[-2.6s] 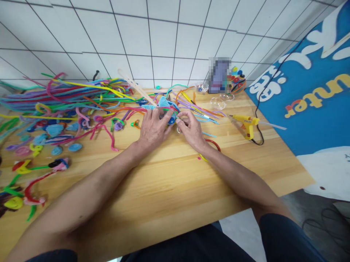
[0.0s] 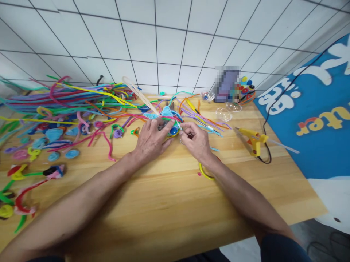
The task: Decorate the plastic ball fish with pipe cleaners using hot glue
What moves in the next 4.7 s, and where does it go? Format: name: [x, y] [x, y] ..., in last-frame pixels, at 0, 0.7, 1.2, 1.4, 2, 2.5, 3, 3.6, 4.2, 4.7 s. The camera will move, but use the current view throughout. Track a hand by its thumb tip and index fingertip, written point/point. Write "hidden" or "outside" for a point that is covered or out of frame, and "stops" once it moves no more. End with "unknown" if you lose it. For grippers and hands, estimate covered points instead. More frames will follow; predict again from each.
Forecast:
small metal scissors: [181, 132] [184, 130] [182, 132] [183, 140] stops
left hand: [170, 137]/[174, 121] [170, 137]/[174, 121] [170, 136]/[173, 120] [170, 136]/[173, 120] [171, 136]/[174, 120] [170, 136]/[173, 120] [171, 136]/[173, 120] [171, 136]/[173, 120] [170, 136]/[173, 120] [159, 127]/[150, 123]
right hand: [181, 132]/[178, 128] [187, 129]/[184, 127] [181, 132]/[176, 126] [178, 138]/[175, 123] [178, 139]/[175, 124] [182, 135]/[181, 128] [179, 138]/[179, 125] stops

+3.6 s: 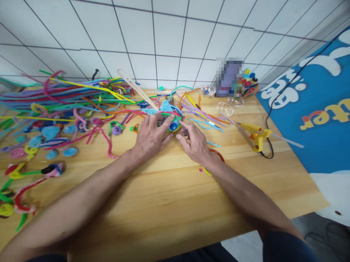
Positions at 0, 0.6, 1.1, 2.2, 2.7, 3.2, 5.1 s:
left hand: [172, 132]/[173, 116] [171, 132]/[173, 116] [158, 122]/[149, 119] [164, 122]/[163, 120] [160, 119]/[164, 116] [157, 116]/[163, 116] [157, 115]/[156, 117]
right hand: [178, 135]/[177, 121] [179, 134]/[178, 121] [179, 134]/[178, 121] [177, 133]/[178, 117] [178, 131]/[179, 117] stops

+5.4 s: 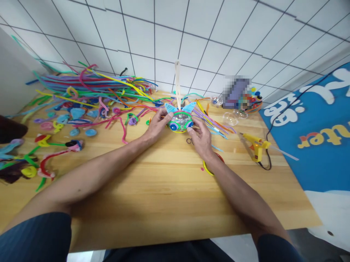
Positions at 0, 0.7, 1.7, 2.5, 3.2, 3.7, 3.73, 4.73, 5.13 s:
plastic ball fish with blue fins and a hanging strap: [180, 122] [180, 121] [183, 121] [184, 121] [183, 120] [184, 119] [184, 119] [185, 115] [185, 116]
left hand: [174, 112]/[170, 116] [173, 114]/[170, 116] [173, 117]/[174, 116] [173, 118]/[173, 115] [178, 132]/[175, 112] [180, 131]/[175, 111] [180, 131]/[175, 111] [177, 127]/[175, 111] [176, 128]/[176, 112]
right hand: [187, 128]/[189, 118] [188, 126]/[188, 117] [191, 125]/[192, 117] [192, 126]/[193, 118] [192, 126]/[192, 118] [197, 124]/[197, 117] [198, 124]/[198, 117] unknown

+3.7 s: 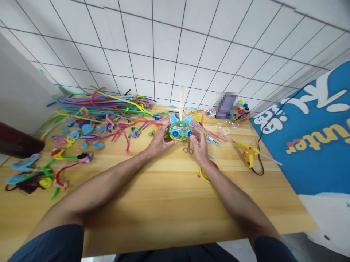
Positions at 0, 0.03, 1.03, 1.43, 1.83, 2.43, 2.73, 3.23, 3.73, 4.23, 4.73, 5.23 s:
plastic ball fish with blue fins and a hanging strap: [180, 131] [180, 131] [180, 127] [179, 128] [175, 125] [179, 121] [176, 130] [178, 127] [178, 126] stops
left hand: [177, 142]/[172, 124] [177, 142]/[172, 124] [174, 138]/[172, 124] [174, 138]/[173, 125] [173, 136]/[169, 122] [169, 138]/[167, 126] [172, 139]/[171, 125] [175, 134]/[171, 123] [176, 134]/[171, 119] stops

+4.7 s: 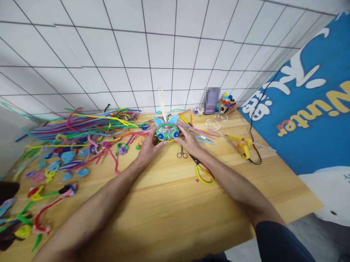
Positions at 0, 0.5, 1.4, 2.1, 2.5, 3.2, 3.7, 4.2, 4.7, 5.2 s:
short light blue pipe cleaner: hidden hidden hidden hidden hidden hidden hidden [195, 139] [185, 160] [184, 163]
left hand: [167, 141]/[159, 126] [167, 143]/[157, 125] [169, 142]/[161, 126] [168, 140]/[161, 128] [168, 141]/[161, 127] [146, 131]/[145, 123] [161, 146]/[160, 144] [185, 176]/[186, 179] [180, 164]/[180, 162] [179, 166]/[178, 170]
right hand: [174, 138]/[174, 124] [178, 135]/[179, 120] [178, 153]/[178, 134] [175, 155]/[175, 134] [178, 151]/[177, 135] [199, 134]/[195, 130] [207, 143]/[204, 143] [199, 142]/[200, 145] [189, 162]/[192, 162] [188, 164]/[190, 163]

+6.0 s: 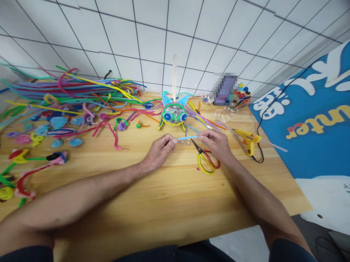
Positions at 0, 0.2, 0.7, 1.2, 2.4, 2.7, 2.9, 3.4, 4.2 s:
short light blue pipe cleaner: [187, 138] [186, 136] [186, 140] [184, 141] [168, 105] [170, 104] [175, 104] [175, 103] [183, 140]
left hand: [178, 140]/[174, 147] [177, 139]/[173, 146] [180, 143]/[176, 149] [181, 144]/[177, 150] [178, 140]/[175, 149] [178, 140]/[176, 149] [178, 141]/[176, 150] [178, 142]/[176, 150] [172, 134]/[172, 142]
right hand: [198, 137]/[197, 138] [198, 136]/[197, 139] [193, 139]/[194, 142] [189, 141]/[189, 142] [181, 106]/[178, 108] [187, 104]/[185, 105] [193, 108]/[191, 108] [189, 111]/[186, 109] [205, 140]/[204, 140]

